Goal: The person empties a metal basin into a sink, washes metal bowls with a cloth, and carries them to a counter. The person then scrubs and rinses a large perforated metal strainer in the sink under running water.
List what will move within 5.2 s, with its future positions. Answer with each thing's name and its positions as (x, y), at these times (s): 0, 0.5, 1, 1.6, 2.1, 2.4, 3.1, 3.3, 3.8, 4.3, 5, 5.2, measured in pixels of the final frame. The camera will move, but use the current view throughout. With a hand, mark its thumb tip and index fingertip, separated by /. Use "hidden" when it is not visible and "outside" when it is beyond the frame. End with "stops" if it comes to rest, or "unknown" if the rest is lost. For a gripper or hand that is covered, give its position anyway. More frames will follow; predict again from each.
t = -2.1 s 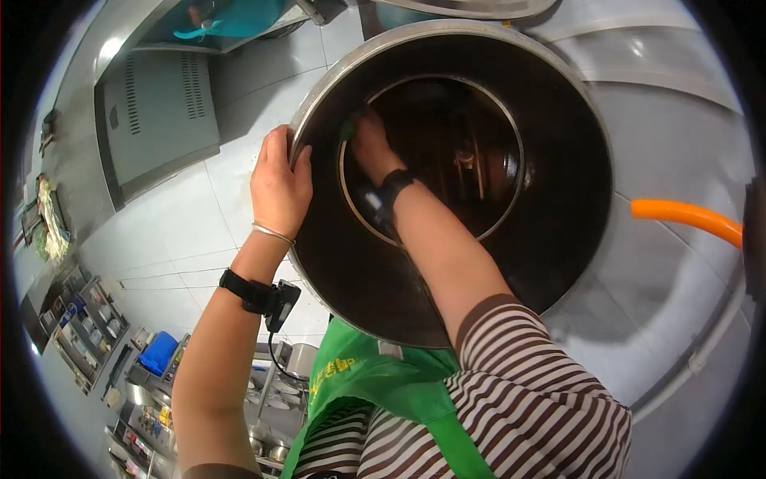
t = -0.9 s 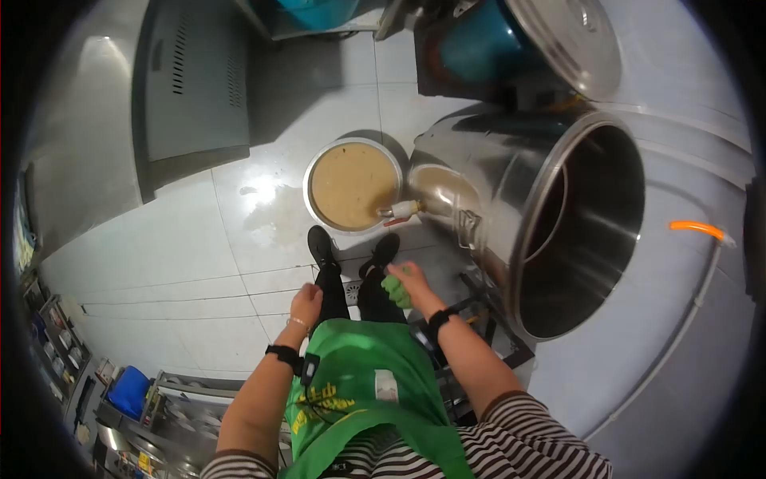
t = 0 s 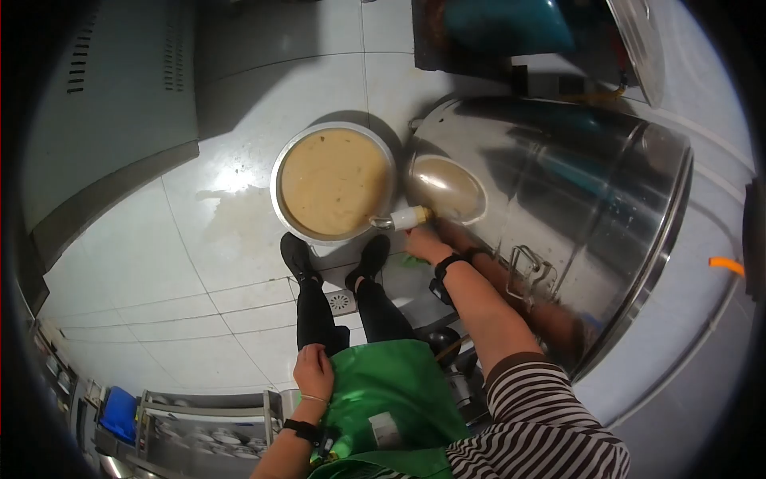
green cleaning cloth: (413, 259) (413, 262) (395, 289) (388, 218) (361, 243) (349, 285) hidden hidden hidden hidden hidden hidden
deep metal basin: (334, 183) (334, 183) (334, 183) (334, 180) (296, 216) (254, 298) outside outside hidden hidden hidden hidden
left hand: (321, 353)/(321, 349) (318, 352)/(319, 349) (269, 281)/(269, 282) (276, 151)/(281, 155) (221, 206)/(231, 214) (183, 312)/(197, 311) outside outside outside outside outside outside
right hand: (407, 243)/(408, 236) (414, 247)/(414, 241) (390, 272)/(393, 272) (396, 216)/(389, 218) (372, 223)/(363, 220) (348, 256)/(337, 253) unknown

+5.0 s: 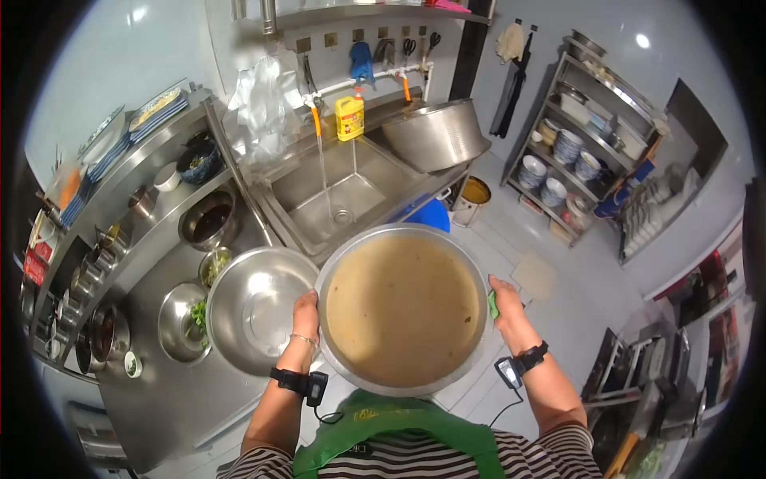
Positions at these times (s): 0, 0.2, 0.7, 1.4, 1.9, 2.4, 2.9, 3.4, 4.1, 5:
green cleaning cloth: (492, 304) (460, 238) (416, 188) (405, 188) (389, 161) (370, 141) (394, 137) (381, 159) (375, 184) (383, 126)
deep metal basin: (402, 309) (384, 243) (360, 194) (351, 181) (351, 125) (338, 155) (353, 149) (341, 170) (330, 185) (345, 152)
left hand: (312, 289)/(323, 298) (306, 238)/(313, 243) (292, 205)/(299, 211) (281, 177)/(287, 180) (301, 110)/(300, 111) (285, 184)/(289, 186) (306, 187)/(307, 188) (291, 207)/(292, 208) (302, 217)/(295, 217) (305, 230)/(295, 225)
right hand: (493, 274)/(486, 282) (455, 213)/(449, 220) (405, 173)/(401, 180) (388, 181)/(383, 186) (389, 160)/(375, 160) (363, 139)/(362, 146) (387, 133)/(386, 138) (375, 152)/(370, 160) (370, 183)/(370, 176) (385, 129)/(385, 125)

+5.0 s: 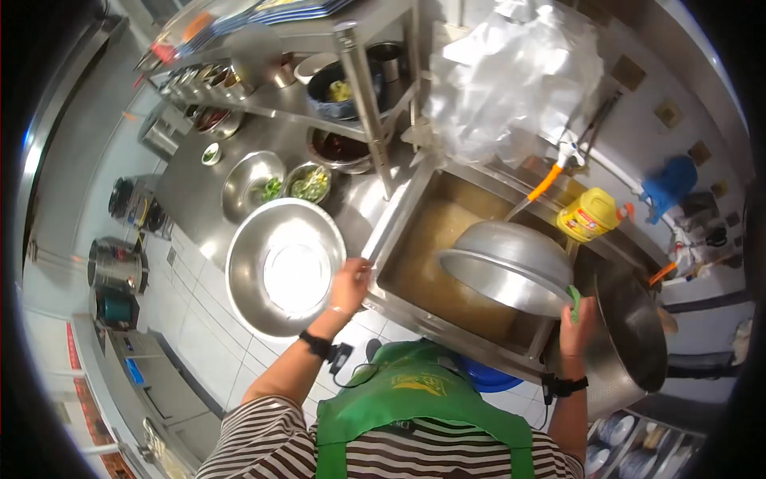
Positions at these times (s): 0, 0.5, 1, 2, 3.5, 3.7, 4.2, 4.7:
green cleaning cloth: (574, 303) (562, 351) (587, 398) (617, 418) (610, 393) (606, 389) (552, 399) (495, 390)
deep metal basin: (509, 266) (512, 272) (563, 328) (613, 346) (594, 338) (584, 341) (515, 338) (464, 340)
wide shiny steel basin: (286, 269) (287, 270) (393, 273) (473, 266) (448, 242) (457, 227) (400, 208) (385, 266)
left hand: (368, 276)/(367, 260) (262, 324)/(259, 323) (320, 289)/(321, 277) (400, 273)/(401, 256) (400, 240)/(399, 238) (406, 253)/(409, 258) (296, 253)/(294, 246) (297, 300)/(292, 283)
right hand: (570, 308)/(577, 305) (573, 318)/(596, 307) (597, 372)/(619, 353) (630, 400)/(644, 393) (609, 377)/(615, 385) (604, 374)/(611, 379) (571, 370)/(584, 358) (505, 363)/(508, 351)

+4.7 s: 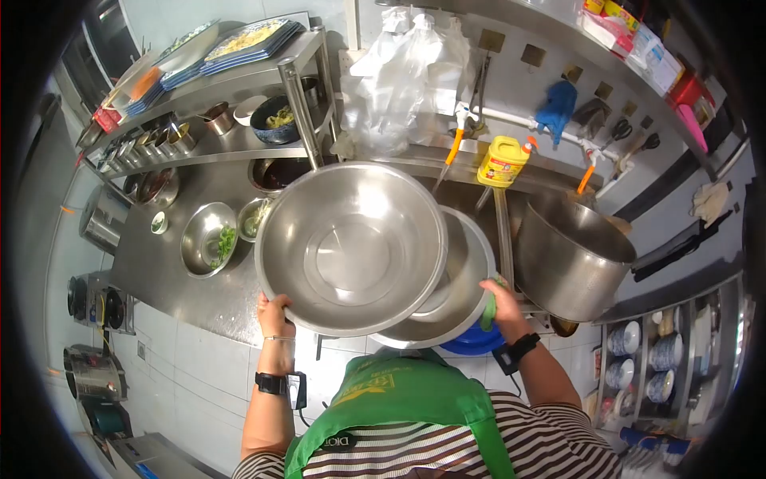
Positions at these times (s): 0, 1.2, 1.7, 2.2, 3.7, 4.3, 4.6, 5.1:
green cleaning cloth: (488, 310) (323, 280) (425, 313) (346, 271) (449, 259) (317, 239) (368, 175) (413, 223)
wide shiny steel basin: (351, 248) (386, 265) (393, 268) (386, 266) (380, 267) (391, 271) (393, 274) (382, 266)
left hand: (287, 300)/(278, 285) (318, 308)/(296, 285) (321, 306)/(308, 293) (319, 307)/(302, 298) (319, 303)/(309, 306) (326, 311)/(310, 305) (327, 313)/(311, 308) (315, 307)/(306, 297)
right hand: (483, 283)/(481, 274) (312, 263)/(312, 262) (430, 334)/(435, 333) (353, 312)/(340, 290) (449, 290)/(446, 288) (310, 259)/(307, 257) (361, 211)/(357, 199) (469, 271)/(459, 271)

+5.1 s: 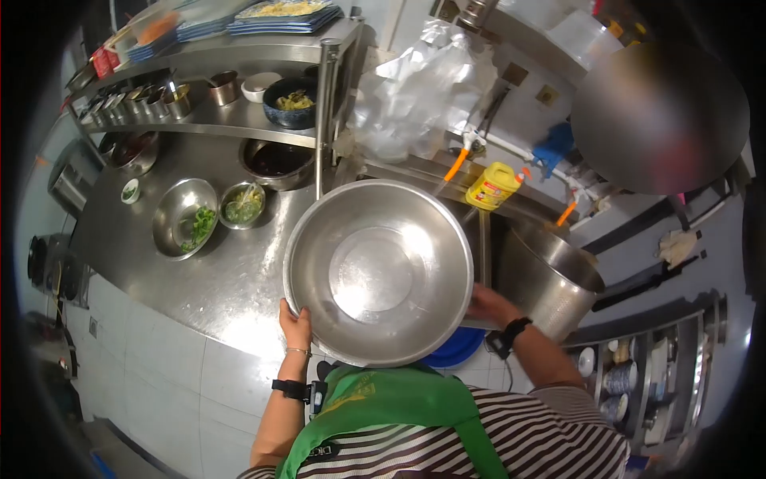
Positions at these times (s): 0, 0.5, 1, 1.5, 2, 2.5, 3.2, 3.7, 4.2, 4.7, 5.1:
green cleaning cloth: (419, 234) (453, 286) (428, 264) (332, 303) (319, 360) outside outside outside hidden hidden hidden
deep metal basin: hidden (433, 274) (322, 251) (239, 314) (249, 393) outside outside outside outside hidden hidden
wide shiny steel basin: (378, 273) (321, 285) (237, 319) (232, 313) (249, 399) outside outside outside hidden hidden hidden
left hand: (305, 308)/(295, 296) (246, 323)/(237, 308) (227, 376)/(218, 371) (241, 369)/(243, 371) (273, 441)/(272, 438) outside outside outside outside outside outside
right hand: (463, 287)/(451, 286) (447, 276)/(445, 256) (416, 245)/(416, 220) (310, 293)/(320, 283) (300, 361)/(294, 357) outside outside outside outside outside outside

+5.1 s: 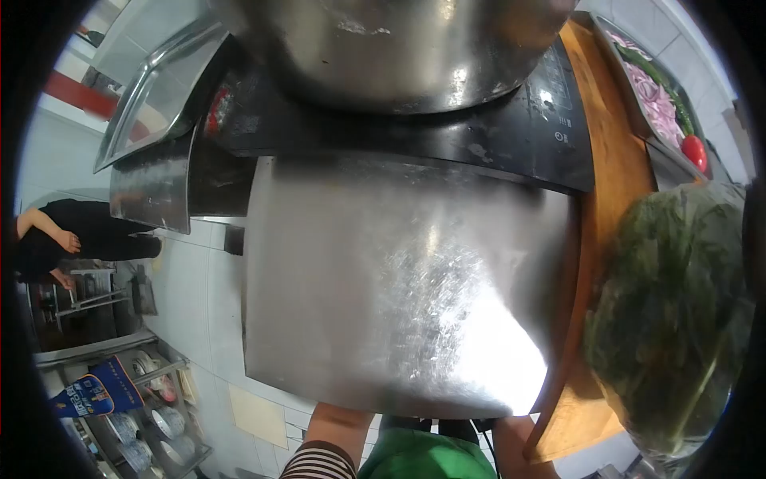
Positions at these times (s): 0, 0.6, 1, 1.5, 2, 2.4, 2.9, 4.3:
green cleaning cloth: hidden (443, 428) outside hidden hidden hidden hidden hidden
left hand: (371, 302)/(379, 301) (403, 374)/(410, 380) outside unknown
right hand: (499, 398)/(497, 390) (444, 432)/(442, 419) outside unknown

